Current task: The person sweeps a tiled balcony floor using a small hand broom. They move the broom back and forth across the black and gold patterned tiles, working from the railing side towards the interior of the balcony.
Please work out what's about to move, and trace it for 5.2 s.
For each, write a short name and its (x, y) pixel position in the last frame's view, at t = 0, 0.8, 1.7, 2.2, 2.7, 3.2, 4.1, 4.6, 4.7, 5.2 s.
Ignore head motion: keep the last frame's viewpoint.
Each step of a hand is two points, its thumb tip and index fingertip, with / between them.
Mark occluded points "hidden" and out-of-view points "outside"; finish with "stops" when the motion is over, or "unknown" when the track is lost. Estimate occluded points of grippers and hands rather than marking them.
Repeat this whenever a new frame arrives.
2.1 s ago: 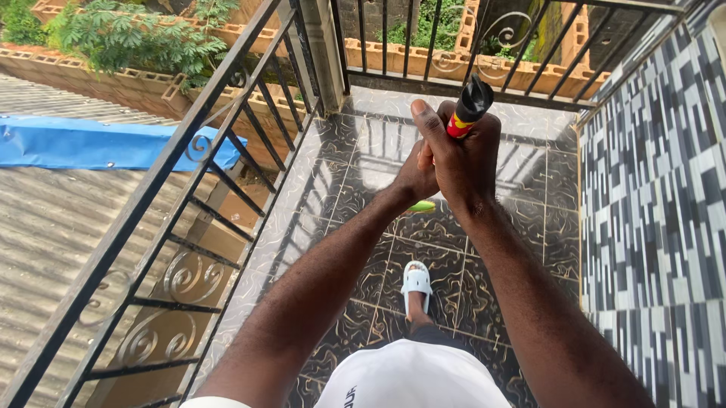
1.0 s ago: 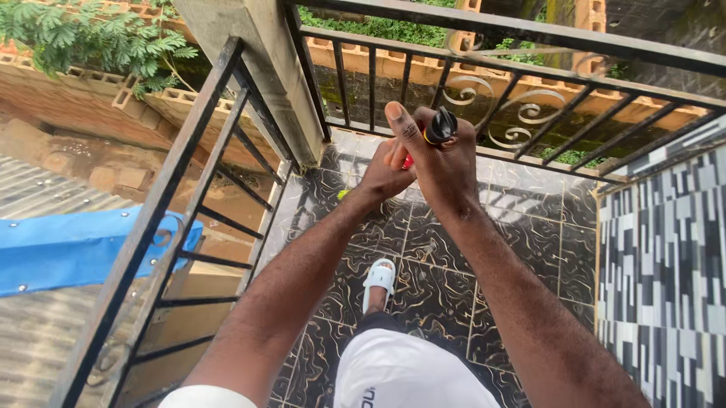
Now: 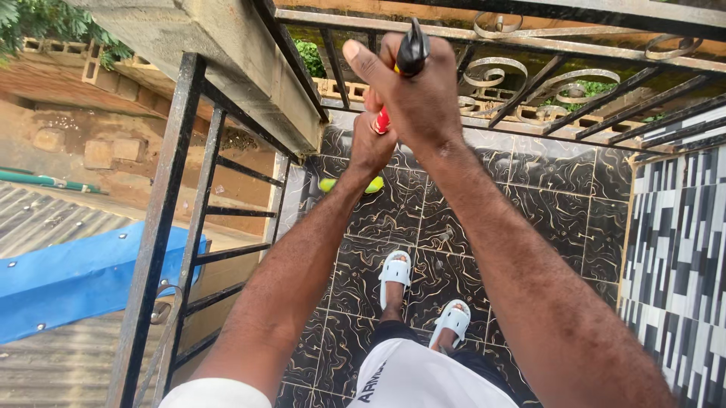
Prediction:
broom with red patterned handle and green head: (379, 127) (403, 144) (443, 134) (505, 201) (594, 235) (710, 226) outside outside outside outside
left hand: (408, 115)/(405, 115) (432, 131)/(422, 151) (472, 125)/(462, 123) (506, 188)/(497, 205) (600, 219)/(585, 221) (702, 203)/(684, 212) outside (716, 241)/(672, 251) (720, 234)/(681, 244) outside
right hand: (355, 51)/(384, 89) (380, 53)/(403, 103) (451, 50)/(451, 95) (572, 103)/(558, 133) (668, 179)/(657, 210) outside outside outside outside outside

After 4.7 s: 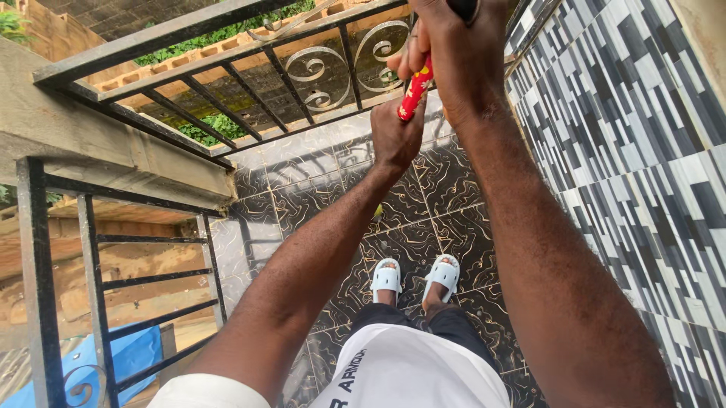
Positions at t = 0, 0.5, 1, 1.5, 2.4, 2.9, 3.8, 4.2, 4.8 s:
broom with red patterned handle and green head: (406, 112) (529, 120) (568, 102) (658, 64) outside (690, 78) outside outside (541, 231)
left hand: (423, 95)/(416, 117) (540, 114)/(531, 124) (576, 83)/(561, 94) (655, 58)/(625, 86) outside (686, 85)/(679, 97) (725, 166)/(700, 176) (704, 153)/(686, 168) (552, 222)/(524, 240)
right hand: outside/(419, 42) (530, 63)/(548, 86) (602, 65)/(617, 88) outside outside outside outside outside (587, 171)/(592, 189)

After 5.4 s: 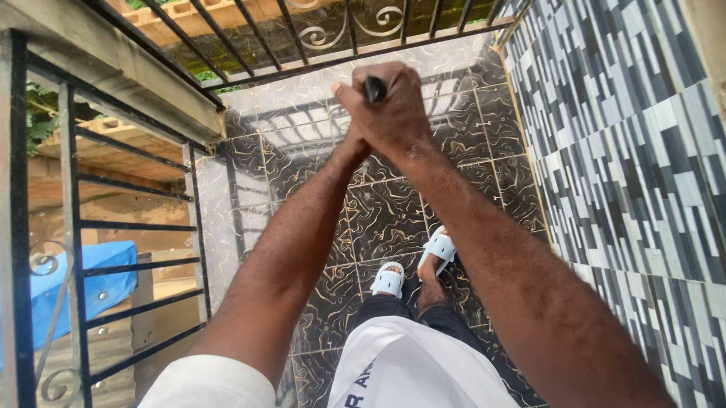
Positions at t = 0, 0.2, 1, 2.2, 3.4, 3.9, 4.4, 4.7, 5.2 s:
broom with red patterned handle and green head: (365, 119) (363, 145) (433, 152) (358, 268) (137, 241) (125, 226) (55, 212) (91, 209) (75, 224)
left hand: (398, 90)/(404, 93) (385, 148)/(376, 159) (461, 144)/(457, 152) (378, 232)/(369, 256) (190, 206)/(191, 228) (172, 205)/(172, 215) (119, 169)/(125, 194) (144, 180)/(122, 169) (129, 192)/(142, 216)
right hand: (345, 88)/(363, 108) (339, 60)/(349, 80) (418, 110)/(434, 135) (310, 230)/(341, 251) outside/(6, 197) (25, 198)/(44, 198) outside outside/(16, 216) outside

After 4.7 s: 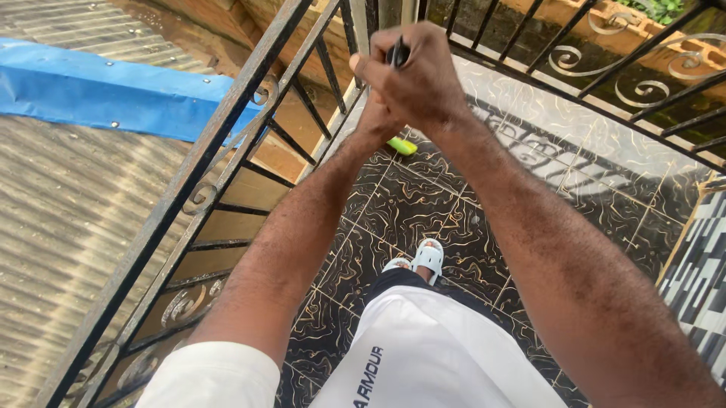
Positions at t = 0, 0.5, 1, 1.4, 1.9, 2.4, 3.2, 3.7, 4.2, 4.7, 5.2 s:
broom with red patterned handle and green head: (391, 102) (401, 115) (360, 77) (322, 58) (268, 84) (242, 93) (308, 126) (424, 77) (498, 100) (622, 116) (665, 145)
left hand: (422, 102)/(413, 79) (420, 109)/(407, 134) (391, 81)/(385, 81) (366, 58)/(353, 86) (322, 70)/(323, 67) (275, 96)/(266, 72) (342, 131)/(331, 155) (473, 76)/(467, 73) (511, 97)/(492, 119) (639, 122)/(636, 106) (675, 138)/(636, 163)
right hand: (366, 57)/(382, 79) outside/(420, 8) (308, 13)/(331, 37) outside (218, 51)/(253, 68) (175, 26)/(208, 52) outside/(292, 43) (416, 20)/(429, 50) outside (660, 53)/(651, 78) outside

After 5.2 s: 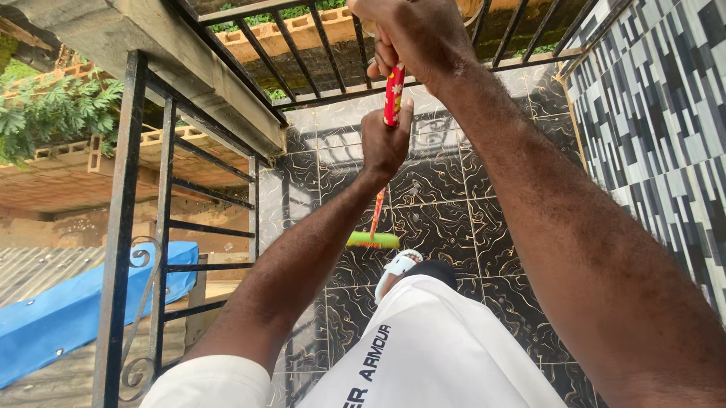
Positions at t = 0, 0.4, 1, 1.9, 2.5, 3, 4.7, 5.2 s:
broom with red patterned handle and green head: (389, 121) (398, 89) (324, 74) (195, 45) (189, 70) (183, 22) outside outside
left hand: (408, 105)/(405, 134) (421, 79)/(415, 75) (345, 68)/(344, 94) (238, 42)/(235, 38) (225, 48)/(214, 41) (199, 11)/(216, 35) outside outside/(643, 21)
right hand: (360, 20)/(361, 17) (387, 50)/(398, 70) outside (135, 20)/(164, 29) (145, 54)/(157, 52) outside outside outside

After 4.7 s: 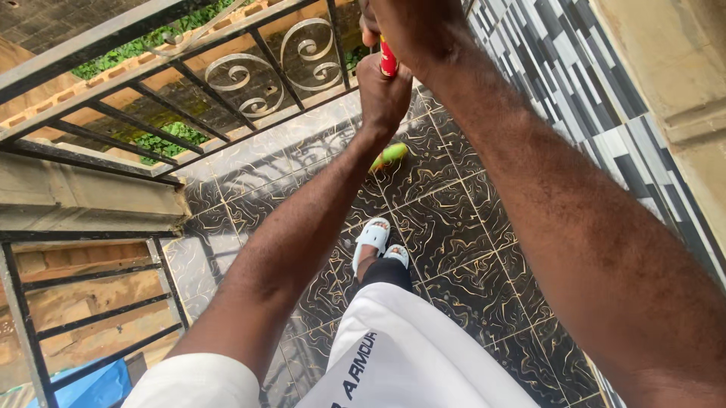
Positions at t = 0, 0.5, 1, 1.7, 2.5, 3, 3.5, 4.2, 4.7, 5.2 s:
broom with red patterned handle and green head: (389, 71) (455, 65) outside (591, 64) (666, 188) (592, 196) (545, 198) (567, 283) (468, 376) outside
left hand: (413, 54)/(406, 71) (475, 59)/(468, 81) outside (607, 46)/(592, 68) (678, 170)/(658, 197) (599, 180)/(595, 180) (585, 192)/(567, 204) (577, 256)/(569, 259) (467, 328)/(453, 343) (528, 393)/(505, 373)
right hand: outside/(387, 18) outside outside outside/(626, 16) (675, 99)/(672, 117) (611, 147)/(612, 164) unknown

